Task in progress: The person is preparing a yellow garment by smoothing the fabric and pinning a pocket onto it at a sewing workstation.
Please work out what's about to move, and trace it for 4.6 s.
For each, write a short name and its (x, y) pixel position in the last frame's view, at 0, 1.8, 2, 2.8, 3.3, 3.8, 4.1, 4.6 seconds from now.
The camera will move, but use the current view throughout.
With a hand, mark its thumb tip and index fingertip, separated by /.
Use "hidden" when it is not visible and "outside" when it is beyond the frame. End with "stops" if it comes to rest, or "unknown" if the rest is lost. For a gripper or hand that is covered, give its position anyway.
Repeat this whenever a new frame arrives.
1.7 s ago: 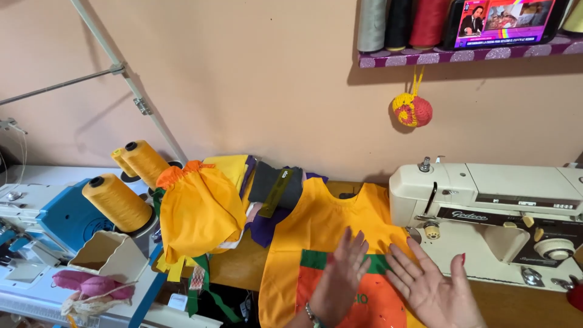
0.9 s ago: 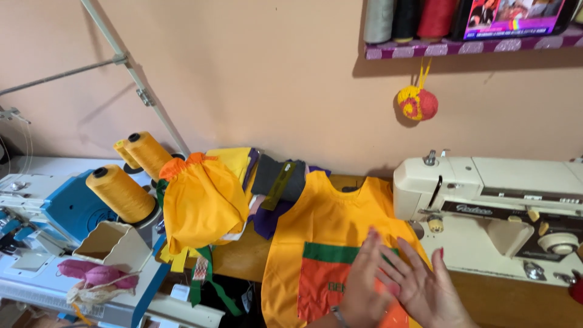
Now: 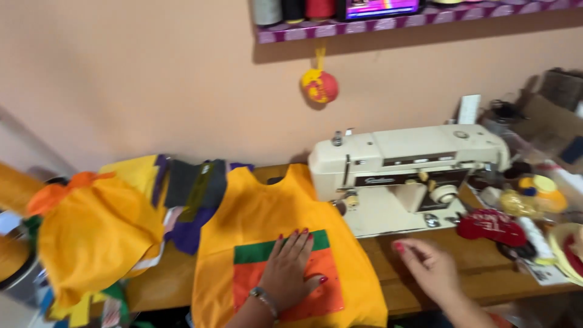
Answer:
left hand: (324, 280)/(310, 237) (244, 270)/(249, 250) (256, 281)/(261, 260) (261, 264)/(263, 241) (278, 273)/(277, 247) (283, 256)/(273, 240) (284, 252)/(266, 248) (282, 245)/(262, 245)
right hand: (403, 251)/(399, 244) (412, 231)/(405, 231) (370, 251)/(365, 250) (329, 235)/(327, 237) (328, 258)/(325, 262) (320, 271)/(315, 272) stops

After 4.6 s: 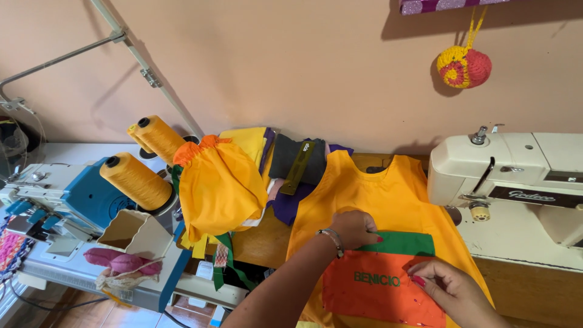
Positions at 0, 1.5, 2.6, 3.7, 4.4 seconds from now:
yellow smock with orange and green pocket: (383, 246) (378, 248) (378, 245) (377, 255) (379, 258)
left hand: (379, 238)/(360, 234) (410, 232)/(411, 220) (377, 241)/(378, 224) (401, 234)/(388, 214) (422, 237)/(409, 228)
right hand: (420, 280)/(413, 281) (416, 309)/(410, 303) outside (420, 289)/(421, 295) (419, 284)/(420, 289)

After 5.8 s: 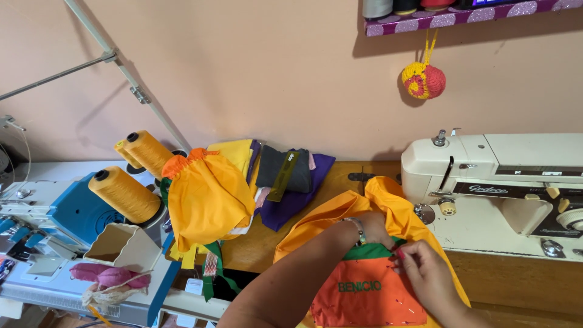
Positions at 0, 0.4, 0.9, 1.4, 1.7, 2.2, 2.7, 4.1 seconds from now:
yellow smock with orange and green pocket: (363, 257) (360, 257) (361, 260) (361, 260) (361, 259) (362, 259) (362, 258) (357, 274)
left hand: (392, 250)/(386, 238) (391, 246)/(393, 232) (392, 249)/(395, 231) (393, 249)/(396, 233) (395, 247)/(393, 236) (390, 242)/(395, 229) (389, 240)/(394, 227) outside
right hand: (403, 255)/(401, 257) (397, 258)/(397, 261) (381, 267)/(380, 262) (384, 266)/(383, 262) (382, 267)/(381, 264) (385, 263)/(400, 266) (386, 261)/(403, 265) outside

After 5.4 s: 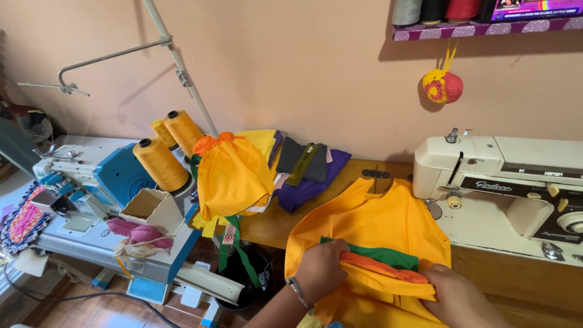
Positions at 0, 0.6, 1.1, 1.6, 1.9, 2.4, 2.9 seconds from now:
yellow smock with orange and green pocket: (372, 255) (355, 232) (361, 130) (361, 198) (362, 198) (362, 200) (377, 214)
left hand: (336, 272)/(344, 258) (329, 211)/(333, 211) (322, 139)/(326, 140) (403, 242)/(416, 221) (415, 219)/(417, 211) (418, 204)/(419, 203) (417, 240)/(413, 213)
right hand: (420, 299)/(415, 286) (394, 258)/(382, 235) (390, 145)/(376, 124) (430, 245)/(408, 231) (433, 234)/(419, 219) (435, 234)/(425, 219) (467, 223)/(464, 230)

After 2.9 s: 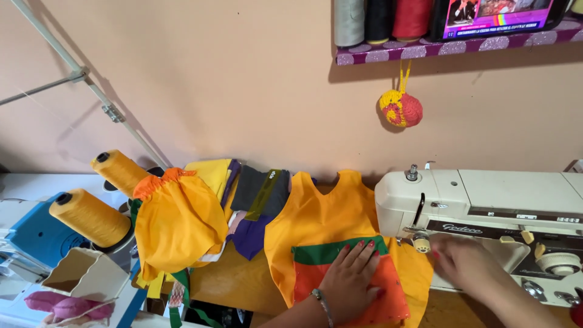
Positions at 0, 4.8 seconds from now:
yellow smock with orange and green pocket: (339, 255) (335, 211)
left hand: (381, 289)/(377, 254) (364, 254)/(363, 223)

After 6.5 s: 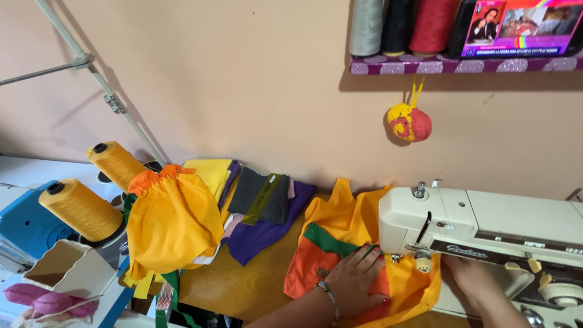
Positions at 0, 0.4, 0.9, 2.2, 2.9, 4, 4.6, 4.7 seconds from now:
yellow smock with orange and green pocket: (351, 253) (353, 264) (358, 262) (358, 278) (361, 278) (362, 268) (375, 274) (375, 276)
left hand: (390, 298)/(383, 257) (393, 317)/(388, 271) (395, 284)/(387, 261) (399, 321)/(390, 279) (399, 302)/(384, 283) (331, 215)/(345, 219) (367, 238)/(374, 237) (370, 250)/(372, 246)
right hand: (458, 249)/(453, 250) outside/(401, 319) (407, 309)/(413, 278) (411, 300)/(403, 275) (408, 302)/(404, 280) (388, 314)/(389, 283) (388, 318)/(383, 288) (387, 318)/(381, 289)

